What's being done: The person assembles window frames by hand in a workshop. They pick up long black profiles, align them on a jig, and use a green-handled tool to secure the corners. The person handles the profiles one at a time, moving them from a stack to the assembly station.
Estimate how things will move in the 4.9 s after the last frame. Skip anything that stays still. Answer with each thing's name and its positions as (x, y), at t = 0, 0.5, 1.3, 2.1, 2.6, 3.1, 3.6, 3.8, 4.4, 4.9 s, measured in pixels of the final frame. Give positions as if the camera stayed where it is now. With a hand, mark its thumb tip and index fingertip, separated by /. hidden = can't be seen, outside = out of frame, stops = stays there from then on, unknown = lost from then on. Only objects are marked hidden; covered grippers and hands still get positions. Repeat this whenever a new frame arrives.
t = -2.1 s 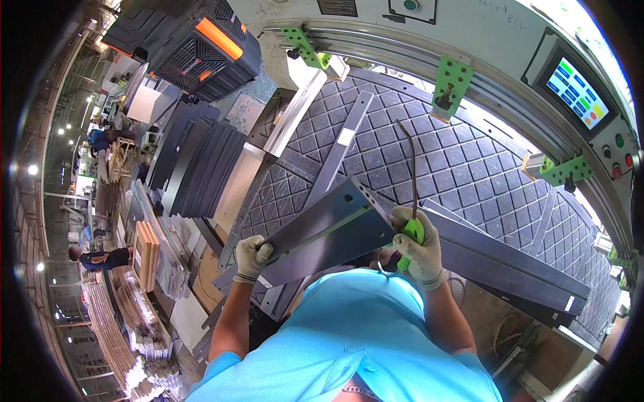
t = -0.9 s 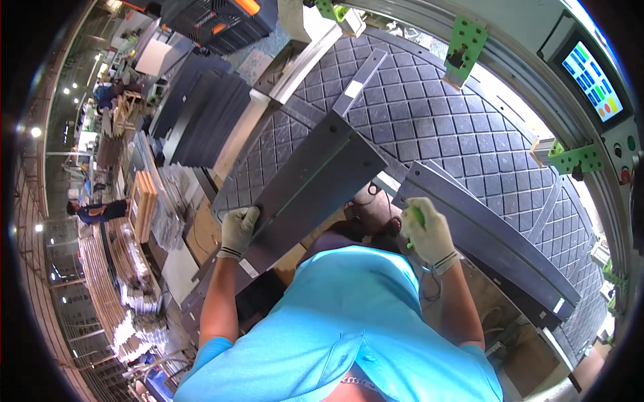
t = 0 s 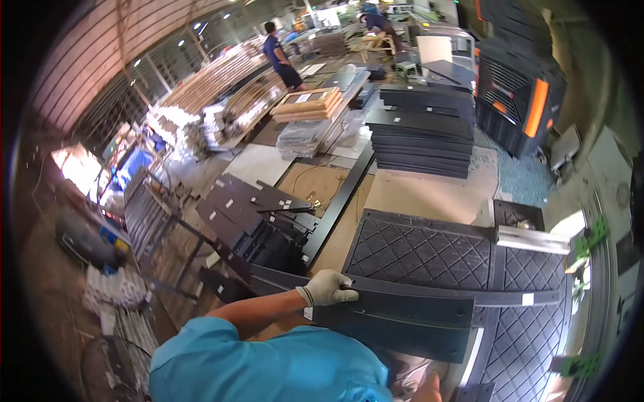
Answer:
wide black grooved panel: (367, 314) (340, 302) (329, 294) (281, 164) (285, 143) (299, 129) (302, 127) (301, 136) (292, 139) (293, 130)
left hand: (354, 296)/(342, 292) (320, 288)/(308, 291) (321, 278)/(319, 274) (274, 202)/(276, 198) (273, 146)/(273, 140) (289, 128)/(291, 122) (297, 134)/(297, 130) (298, 145)/(298, 142) (293, 156)/(294, 153) (291, 144)/(291, 138)
right hand: (440, 363)/(448, 363) (433, 343)/(443, 337) (348, 313)/(358, 303) (287, 171)/(291, 166) (296, 152)/(294, 145) (306, 134)/(305, 132) (303, 122)/(302, 121) (301, 134)/(303, 130) (285, 128)/(287, 127) (292, 123)/(291, 120)

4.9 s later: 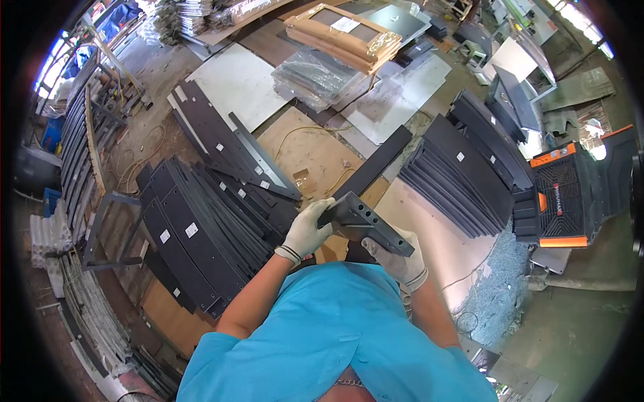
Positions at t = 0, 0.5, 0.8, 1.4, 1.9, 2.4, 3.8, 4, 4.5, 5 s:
wide black grooved panel: (352, 220) (397, 178) (413, 172) (415, 161) (418, 150) stops
left hand: (333, 227)/(333, 201) (387, 181)/(383, 155) (398, 175)/(397, 149) (401, 166)/(396, 142) (409, 152)/(393, 142) (406, 154)/(393, 151) (406, 153)/(390, 139) (406, 151)/(393, 136) (405, 147)/(404, 126) (406, 148)/(404, 129)
right hand: (368, 242)/(367, 221) (416, 186)/(404, 178) (427, 187)/(422, 163) (430, 167)/(421, 155) (435, 157)/(428, 156) (435, 160)/(428, 155) (431, 164)/(427, 156) (430, 160)/(425, 151) stops

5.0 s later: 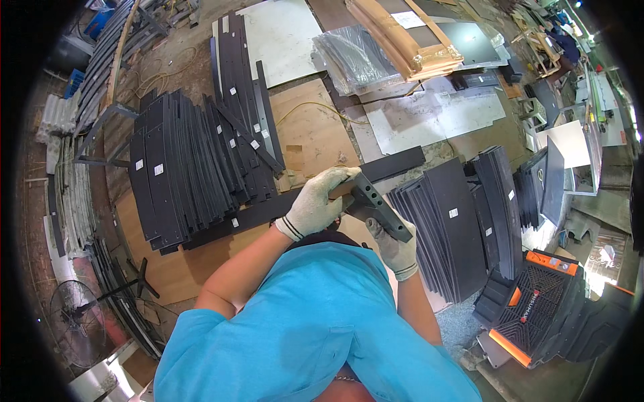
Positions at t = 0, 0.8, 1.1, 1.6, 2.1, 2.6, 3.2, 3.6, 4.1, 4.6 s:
wide black grooved panel: (365, 204) (362, 204) (359, 211) (357, 209) (354, 200) (354, 200) (350, 198) stops
left hand: (349, 197)/(357, 174) (344, 197)/(354, 176) (338, 206)/(347, 186) (337, 199)/(346, 184) (337, 192)/(348, 177) (334, 192)/(348, 172) (332, 190)/(343, 167) (333, 190)/(338, 168) (341, 181)/(341, 161) (339, 178)/(342, 160)
right hand: (368, 222)/(372, 206) (364, 224)/(369, 202) (364, 227)/(365, 206) (361, 226)/(360, 205) (359, 214)/(359, 201) (357, 214)/(358, 197) (352, 208)/(355, 200) stops

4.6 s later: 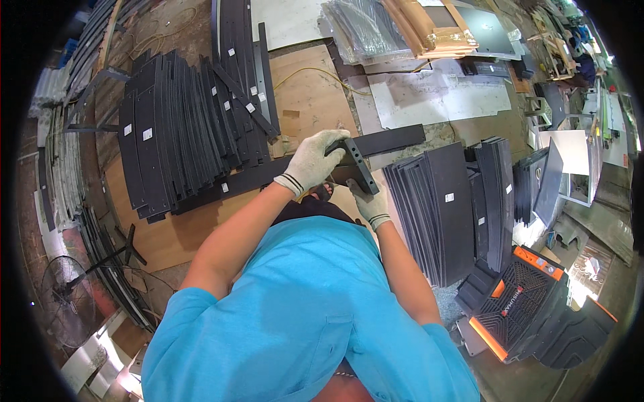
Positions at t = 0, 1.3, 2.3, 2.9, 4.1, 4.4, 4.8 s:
wide black grooved panel: (350, 169) (346, 189) (271, 260) (254, 312) (232, 391) (264, 331) (296, 324)
left hand: (341, 152)/(346, 133) (339, 190)/(348, 183) (291, 273)/(335, 218) outside unknown
right hand: (350, 183)/(353, 173) (364, 192)/(362, 185) (324, 257)/(339, 236) (289, 318)/(336, 296) (296, 318)/(306, 315) (301, 343)/(329, 352) (299, 361)/(312, 360)

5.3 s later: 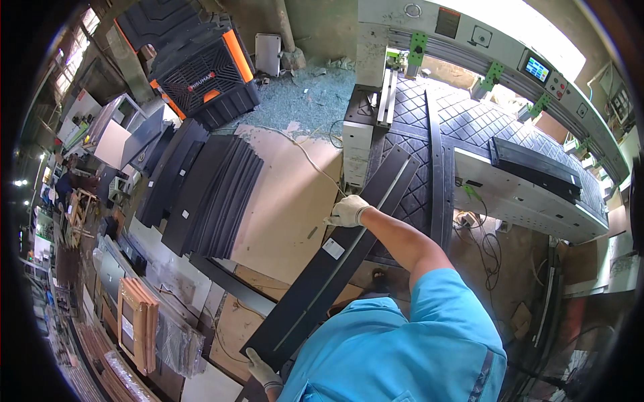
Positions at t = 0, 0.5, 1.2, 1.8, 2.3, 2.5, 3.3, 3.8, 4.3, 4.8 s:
wide black grooved panel: (330, 261) (355, 244) (385, 196) (389, 175) (386, 165) (383, 157) (384, 148) stops
left hand: (245, 349)/(258, 352) (294, 349)/(299, 353) (349, 298)/(339, 304) (370, 271)/(348, 264) (383, 254)/(353, 254) (383, 244)/(354, 245) (382, 230)/(354, 233) stops
right hand: (326, 222)/(339, 220) (344, 210)/(350, 205) (393, 229)/(403, 215) (398, 198)/(406, 188) (400, 163)/(410, 152) (400, 157)/(408, 145) (399, 147)/(407, 136) stops

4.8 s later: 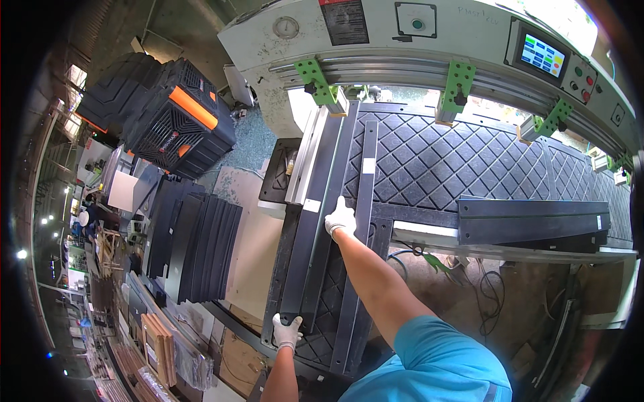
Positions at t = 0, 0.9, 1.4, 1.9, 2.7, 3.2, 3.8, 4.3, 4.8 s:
narrow black strip: (363, 219) (363, 219) (366, 262) (347, 304) (323, 259) (315, 219) (312, 201) (311, 203) (315, 191)
left hand: (301, 317)/(279, 314) (348, 333)/(323, 318) (349, 352)/(330, 343) (337, 385)/(320, 376) (317, 345)/(298, 335) (304, 322)/(286, 314) (310, 257)/(291, 241) (314, 239)/(303, 223) (318, 221)/(309, 205)
right hand: (331, 216)/(344, 197) (423, 298)/(433, 283) (390, 318)/(395, 306) (391, 326)/(396, 312) (451, 322)/(453, 315) (484, 310)/(484, 312) (503, 277)/(500, 273) (473, 149)/(480, 143) (475, 146)/(481, 142)

